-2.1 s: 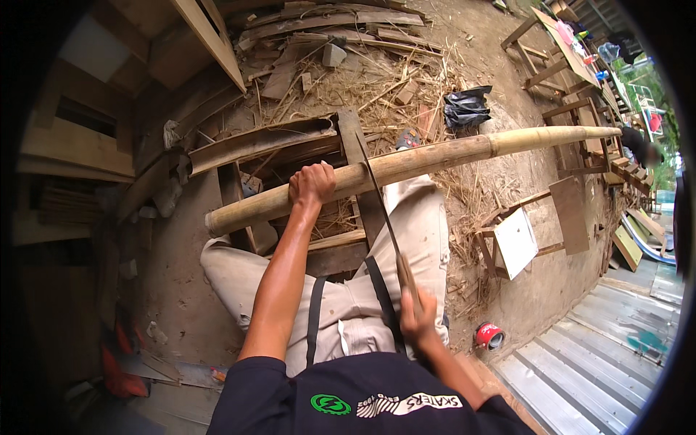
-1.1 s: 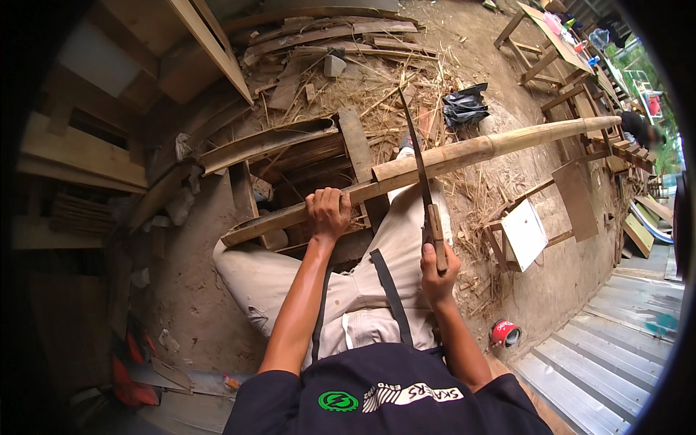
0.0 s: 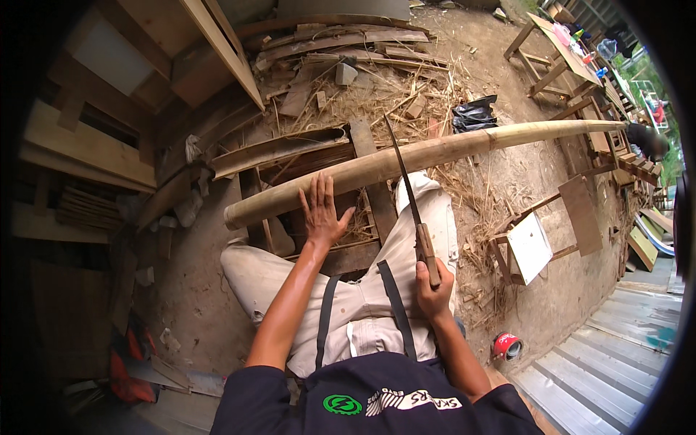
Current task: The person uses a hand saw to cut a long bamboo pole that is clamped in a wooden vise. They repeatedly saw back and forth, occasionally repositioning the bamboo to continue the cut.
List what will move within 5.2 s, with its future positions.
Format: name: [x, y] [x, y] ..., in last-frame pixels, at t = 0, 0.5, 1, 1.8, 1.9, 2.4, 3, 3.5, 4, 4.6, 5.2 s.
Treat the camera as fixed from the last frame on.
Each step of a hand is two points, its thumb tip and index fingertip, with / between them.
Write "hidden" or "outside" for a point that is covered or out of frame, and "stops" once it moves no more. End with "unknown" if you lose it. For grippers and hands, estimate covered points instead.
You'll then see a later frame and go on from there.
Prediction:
long bamboo pole: [424, 154] [422, 145] [427, 159] [432, 166] [432, 166] [436, 166] [432, 165] [439, 168] [434, 167] [434, 169] [437, 158]
hand saw with wooden handle: [413, 201] [409, 206] [400, 202] [404, 223] [393, 198] [384, 181] [392, 197] [395, 205] [404, 231] [395, 210] [422, 199]
left hand: [353, 210]/[329, 176] [337, 158]/[322, 159] [344, 183]/[329, 173] [338, 181]/[334, 191] [337, 181]/[334, 192] [335, 183]/[332, 193] [335, 177]/[333, 189] [335, 181]/[331, 192] [333, 179]/[331, 190] [333, 182]/[330, 193] [343, 171]/[332, 167]
right hand: [420, 263]/[421, 272] [417, 264]/[419, 272] [421, 260]/[411, 269] [425, 275]/[421, 289] [415, 248]/[413, 263] [405, 246]/[402, 256] [416, 255]/[411, 268] [413, 263]/[411, 272] [418, 281]/[414, 290] [412, 254]/[405, 264] [421, 265]/[424, 271]

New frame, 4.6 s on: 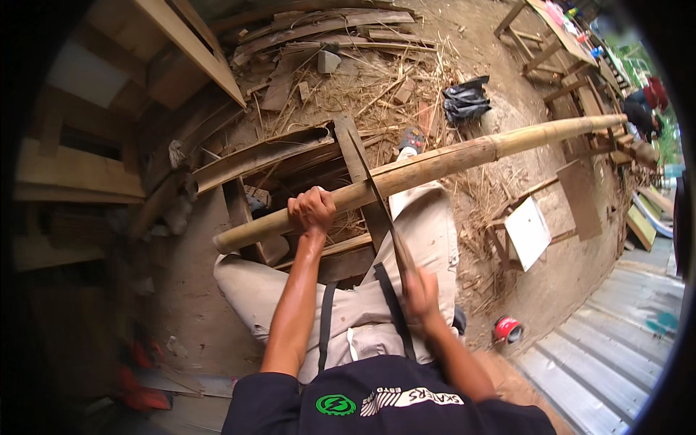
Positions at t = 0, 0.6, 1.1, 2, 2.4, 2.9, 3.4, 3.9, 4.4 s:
long bamboo pole: [428, 166] [431, 154] [420, 137] [414, 133] [418, 144] [425, 162] [428, 164] [416, 168] [433, 167]
hand saw with wooden handle: [388, 221] [417, 206] [391, 206] [374, 183] [389, 206] [407, 184] [366, 105] [352, 101] [360, 106]
left hand: [321, 187]/[319, 198] [330, 175]/[319, 171] [336, 175]/[323, 153] [323, 160]/[320, 154] [343, 177]/[328, 159] [328, 186]/[315, 183] [288, 204]/[281, 195] [223, 222]/[225, 228] [218, 232]/[224, 233]
right hand: [408, 268]/[402, 276] [418, 277]/[421, 279] [393, 268]/[403, 272] [390, 252]/[391, 258] [407, 271]/[409, 279] [409, 235]/[412, 243] [375, 137]/[379, 137] [372, 145]/[380, 144] [380, 157]/[382, 152]

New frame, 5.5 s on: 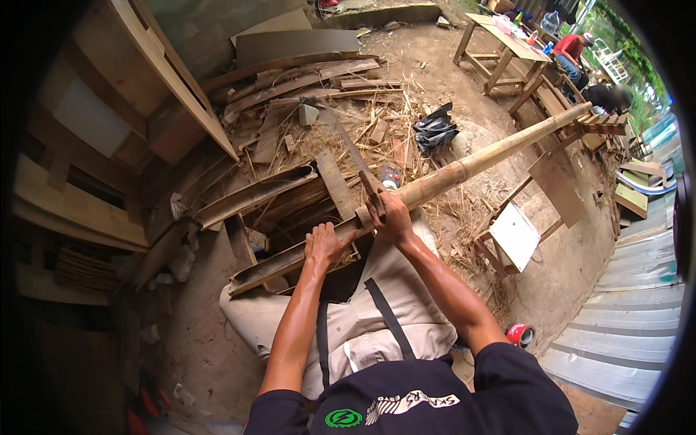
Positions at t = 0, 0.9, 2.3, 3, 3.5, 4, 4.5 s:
long bamboo pole: [415, 192] [402, 189] [396, 183] [392, 178] [389, 167] stops
hand saw with wooden handle: [362, 169] [372, 220] [356, 195] [372, 220] [373, 217] [371, 217] [365, 219]
left hand: [357, 234]/[330, 231] [347, 211]/[326, 220] [322, 201]/[318, 214] [331, 195]/[322, 193] [323, 182]/[316, 183] [324, 175]/[315, 188] [322, 173]/[310, 189]
right hand: [371, 204]/[377, 202] [396, 260]/[392, 264] [380, 235]/[379, 245] [397, 265]/[395, 275] [398, 261]/[396, 272] [396, 260]/[394, 270] [392, 262]/[392, 273]

